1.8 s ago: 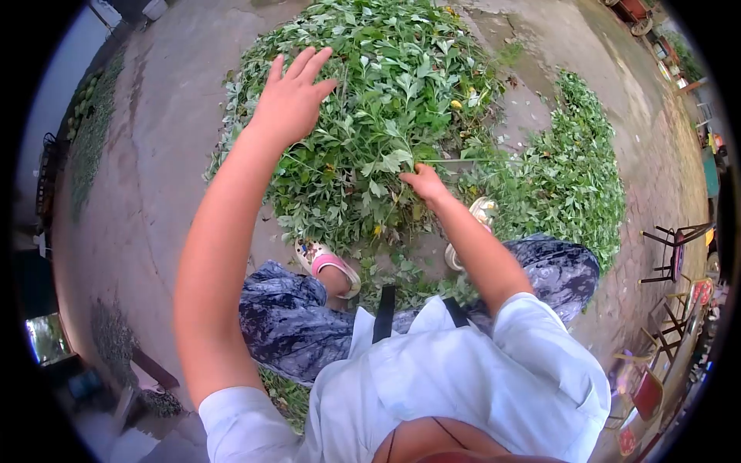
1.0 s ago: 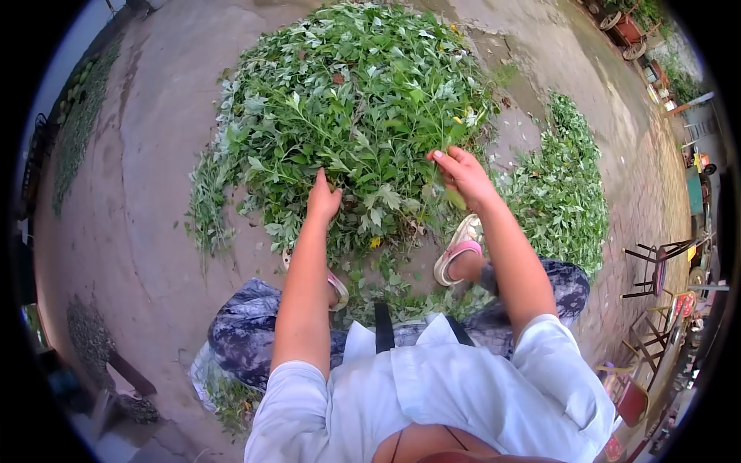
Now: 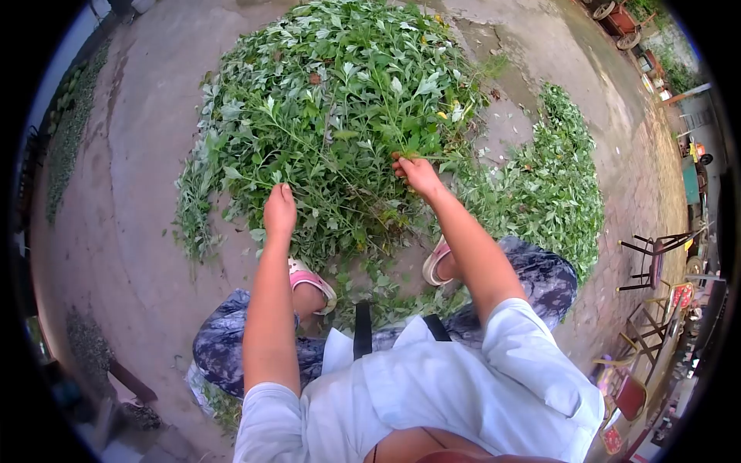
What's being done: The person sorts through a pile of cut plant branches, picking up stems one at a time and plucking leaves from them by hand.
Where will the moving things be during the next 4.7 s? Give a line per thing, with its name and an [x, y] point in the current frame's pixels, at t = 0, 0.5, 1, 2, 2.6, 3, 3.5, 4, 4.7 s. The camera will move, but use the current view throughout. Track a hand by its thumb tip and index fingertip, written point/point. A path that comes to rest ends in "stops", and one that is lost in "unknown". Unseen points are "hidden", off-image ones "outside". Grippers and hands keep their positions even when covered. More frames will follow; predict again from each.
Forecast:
thin feathery weed stem: [408, 141] [396, 126] [250, 134] [195, 442] hidden hidden hidden hidden hidden
bunch of leafy mugwort stems: hidden hidden [340, 191] [368, 172] [351, 222] [372, 207] [380, 215] [429, 159] [320, 192]
left hand: [285, 184]/[284, 188] [349, 179]/[356, 183] [255, 136]/[268, 153] [216, 448]/[216, 452] [313, 234]/[313, 204] [331, 248]/[355, 263] [341, 297]/[350, 313] [176, 402]/[179, 400] [153, 313]/[145, 296]
right hand: [399, 160]/[394, 158] [398, 158]/[402, 163] [375, 196]/[374, 185] [402, 148]/[383, 147] [355, 186]/[339, 215] [382, 174]/[368, 199] [393, 168]/[383, 193] [475, 136]/[463, 142] [328, 206]/[333, 197]

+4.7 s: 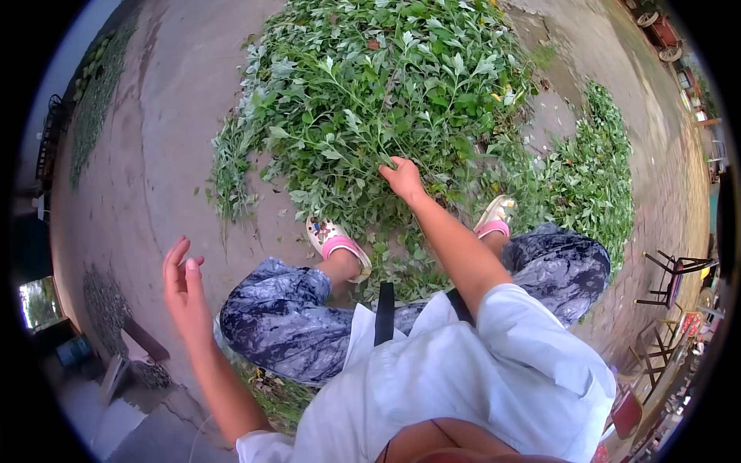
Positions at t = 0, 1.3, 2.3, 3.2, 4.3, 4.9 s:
bunch of leafy mugwort stems: [373, 156] [437, 137] [498, 117] [348, 156] [422, 126] [442, 117]
left hand: [192, 260]/[184, 242] [373, 215]/[377, 222] [370, 235]/[366, 251] [264, 222]/[260, 231] [371, 163]/[382, 170] [372, 176]/[369, 195]
right hand: [380, 170]/[385, 162] [441, 117]/[426, 113] [526, 88]/[520, 90] [369, 170]/[375, 162] [402, 145]/[390, 143] [436, 121]/[419, 119]

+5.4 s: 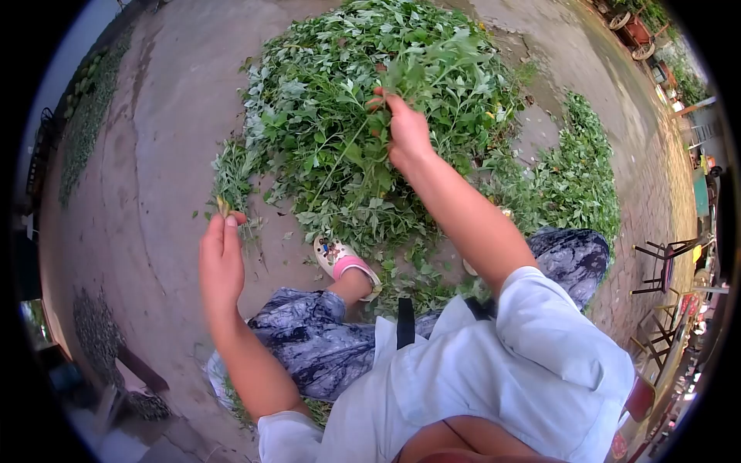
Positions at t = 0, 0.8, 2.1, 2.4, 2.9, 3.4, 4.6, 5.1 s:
bunch of leafy mugwort stems: [391, 98] [354, 224] [371, 131] [426, 86] [492, 64] [547, 64] [529, 73] [528, 76]
small yellow leaf: [222, 207] [270, 175] hidden hidden hidden hidden hidden hidden
withered gray leaves: hidden hidden hidden hidden hidden [420, 112] [470, 105] [453, 135]
left hand: [233, 217]/[244, 221] [267, 181]/[268, 206] [362, 201]/[345, 202] [374, 181]/[358, 170] [417, 147]/[384, 126] [404, 119]/[381, 121] [485, 109]/[504, 128] [442, 115]/[449, 130]
right hand: [389, 93]/[378, 91] [370, 211]/[370, 214] [380, 147]/[380, 137] [408, 86]/[404, 88] [490, 55]/[468, 64] [554, 44]/[537, 47] [532, 70]/[513, 71] [532, 75]/[513, 83]

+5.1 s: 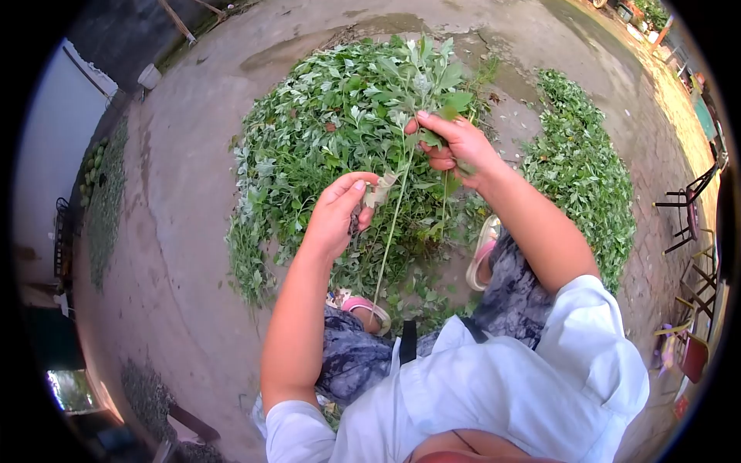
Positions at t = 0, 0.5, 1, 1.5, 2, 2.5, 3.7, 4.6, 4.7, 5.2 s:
bunch of leafy mugwort stems: [423, 116] [459, 99] [413, 196] [381, 194] [399, 180] [485, 134] [417, 210] [385, 206] [386, 213] [425, 198]
thin grass-like weed: hidden hidden hidden hidden hidden hidden [388, 252] [369, 214] [372, 221] [219, 307]
left hand: [361, 180]/[373, 189] [360, 207]/[362, 216] [320, 236]/[315, 242] [343, 235]/[339, 234] [369, 230]/[370, 240] [329, 234]/[321, 253] [377, 266]/[370, 273] [360, 217]/[367, 223] [370, 222]/[375, 228] [223, 306]/[234, 314]
right hand: [424, 114]/[412, 129] [455, 90]/[447, 101] [401, 211]/[406, 209] [370, 198]/[374, 202] [387, 173]/[388, 177] [477, 138]/[473, 141] [414, 227]/[412, 232] [374, 222]/[374, 224] [374, 231]/[373, 234] [410, 213]/[407, 210]

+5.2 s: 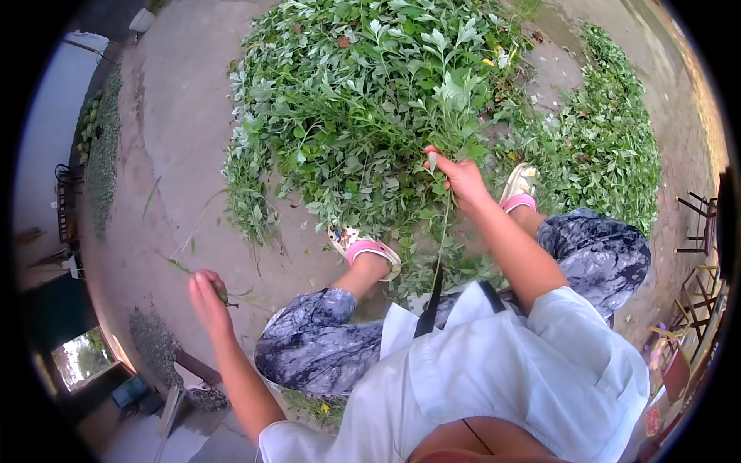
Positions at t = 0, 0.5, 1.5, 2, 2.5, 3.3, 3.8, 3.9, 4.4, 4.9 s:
bunch of leafy mugwort stems: [454, 139] [457, 122] hidden hidden hidden hidden hidden hidden hidden hidden
long slender stem with leafy tip: hidden hidden [367, 124] [349, 145] [326, 149] [296, 181] [451, 118] [456, 117] [473, 122] [545, 111]
handful of green leaves: hidden hidden hidden hidden hidden hidden [441, 215] [442, 221] [437, 216] [489, 165]
left hand: [199, 274]/[213, 281] [294, 396]/[286, 398] [296, 184]/[292, 180] [278, 110]/[292, 90] [293, 130]/[323, 138] [111, 138]/[134, 149] [417, 243]/[421, 222] [429, 240]/[431, 223] [430, 223]/[431, 229] [402, 262]/[406, 273]
right hand: [434, 156]/[429, 151] [441, 134]/[436, 132] [411, 146]/[416, 139] [431, 176]/[426, 167] [426, 189]/[405, 161] [407, 213]/[412, 224] [444, 167]/[432, 191] [446, 175]/[430, 196] [448, 177]/[432, 193] [507, 138]/[491, 144]

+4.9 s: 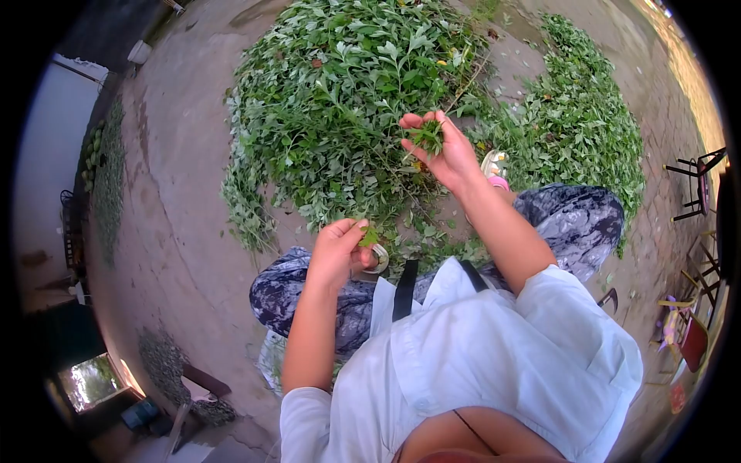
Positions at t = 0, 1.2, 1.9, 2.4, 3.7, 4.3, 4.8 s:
long slender stem with leafy tip: [467, 84] [355, 91] [182, 265] [224, 179] hidden hidden hidden
handful of green leaves: [427, 137] [406, 182] hidden hidden hidden hidden hidden
branched leafy mugwort stem: hidden hidden hidden [355, 129] [335, 120] [366, 112] [367, 112]
left hand: [365, 222]/[370, 232] [235, 327]/[234, 324] [180, 257]/[200, 269] [241, 171]/[251, 162] [337, 201]/[329, 187] [338, 228]/[335, 217] [391, 202]/[397, 219]
right hand: [439, 112]/[426, 119] [395, 162]/[389, 177] [495, 146]/[497, 137] [372, 155]/[378, 147] [338, 128]/[340, 132] [374, 103]/[373, 106] [372, 107]/[373, 111]

